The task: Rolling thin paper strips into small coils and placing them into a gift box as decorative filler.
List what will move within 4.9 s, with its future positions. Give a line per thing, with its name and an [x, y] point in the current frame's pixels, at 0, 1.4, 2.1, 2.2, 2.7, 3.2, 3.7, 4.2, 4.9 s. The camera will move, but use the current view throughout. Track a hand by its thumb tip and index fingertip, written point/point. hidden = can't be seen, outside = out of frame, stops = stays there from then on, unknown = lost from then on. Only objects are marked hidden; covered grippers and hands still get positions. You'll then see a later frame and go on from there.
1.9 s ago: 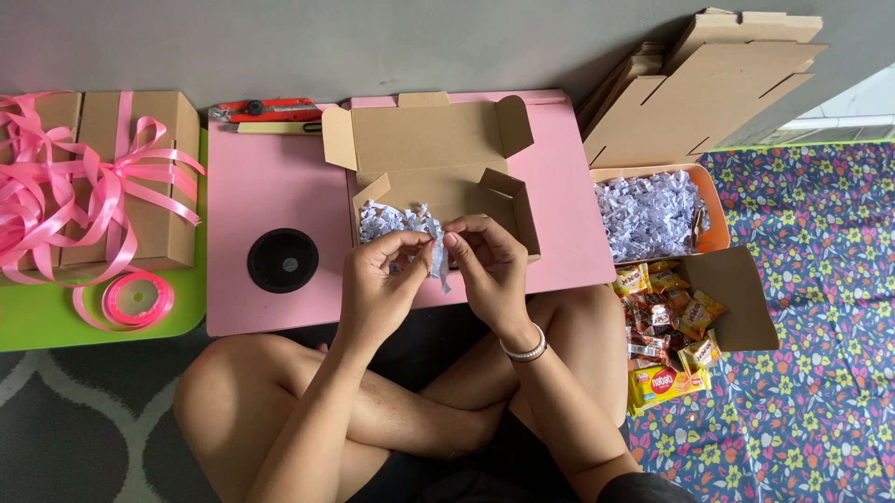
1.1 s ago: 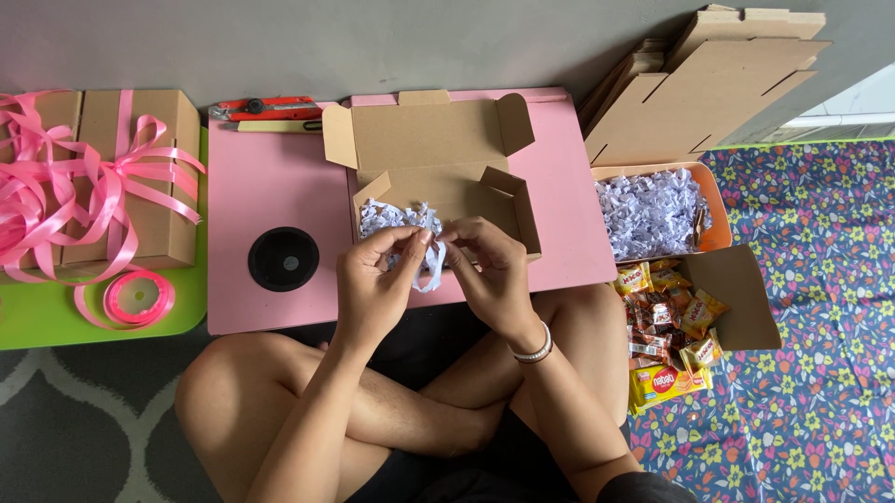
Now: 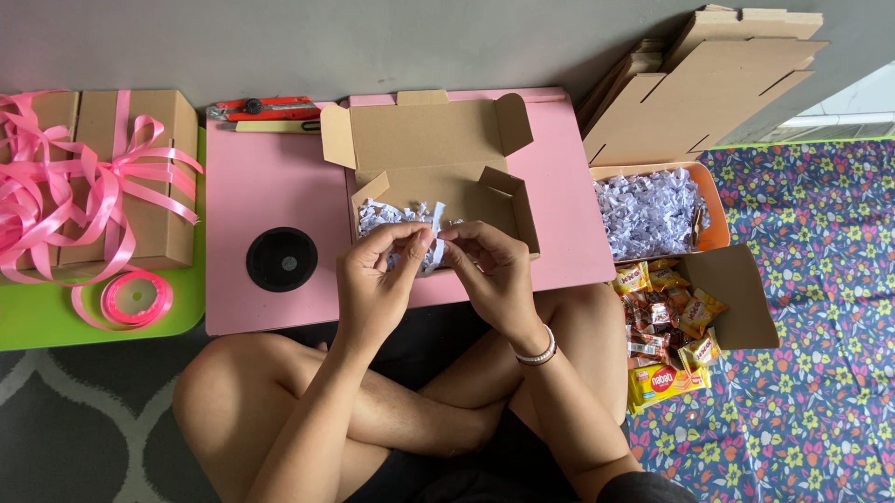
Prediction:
white paper strip: [432, 246] [435, 246] [439, 247] [439, 245] [437, 254] [435, 250] [440, 252] [437, 245] [412, 219]
white paper strip: [438, 231] [442, 241] [445, 247] [446, 245] [445, 258] [439, 253] [446, 253] [451, 255] [564, 211]
right hand: [440, 246]/[438, 236] [446, 239]/[445, 238] [447, 246]/[446, 236] [446, 246]/[446, 237] [444, 245]/[442, 238] [444, 245]/[446, 244] [447, 240]/[446, 237] [447, 240]/[443, 243] [613, 179]/[612, 170]

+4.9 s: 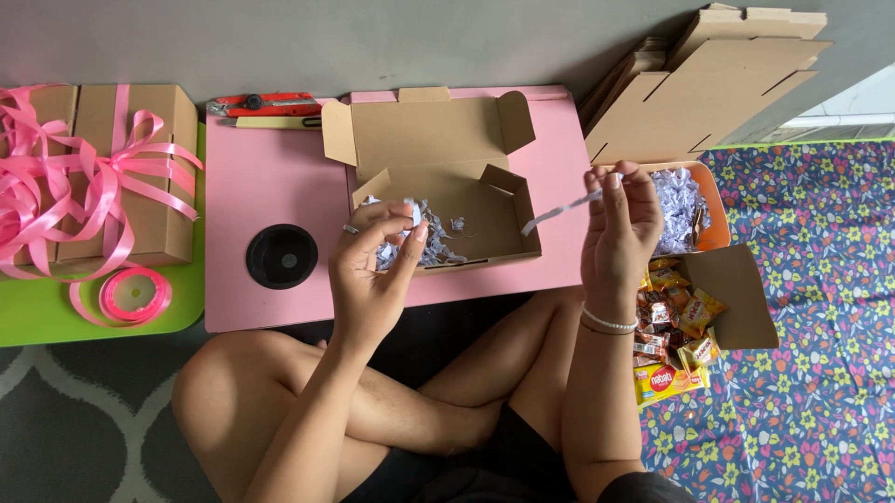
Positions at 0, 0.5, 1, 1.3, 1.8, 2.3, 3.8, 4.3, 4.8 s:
white paper strip: [414, 215] [428, 212] [479, 243] [438, 274] [484, 248] hidden hidden [473, 247] hidden
white paper strip: [566, 208] [539, 209] [539, 209] [539, 209] [539, 209] [539, 209] [539, 209] [539, 209] [535, 217]
left hand: [425, 229]/[422, 229] [428, 227]/[426, 214] [469, 253]/[476, 243] [420, 245]/[461, 194] [432, 272]/[458, 196] [488, 306]/[472, 195] [563, 333]/[568, 279] [480, 251]/[474, 245] [437, 240]/[427, 233]
right hand: [615, 177]/[614, 167] [583, 180]/[576, 160] [502, 222]/[473, 240] [479, 258]/[462, 278] [477, 273]/[471, 244] [520, 266]/[506, 289] [615, 203]/[595, 166] [577, 183]/[571, 170] [551, 213]/[546, 209]

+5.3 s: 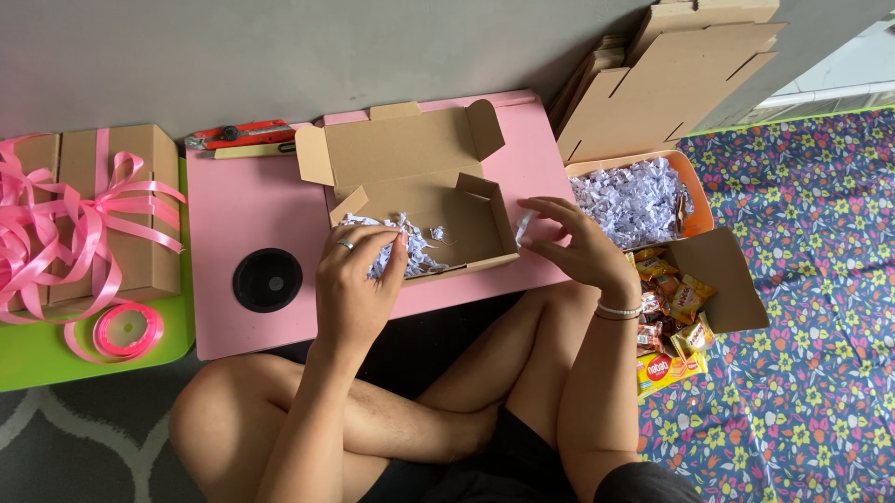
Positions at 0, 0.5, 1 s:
white paper strip: [523, 226] [550, 207] [554, 205]
left hand: [402, 238]/[400, 239] [404, 241]/[403, 244] [431, 256]/[433, 257]
right hand: [526, 245]/[523, 207] [522, 229]/[538, 200] [557, 189]/[543, 193]

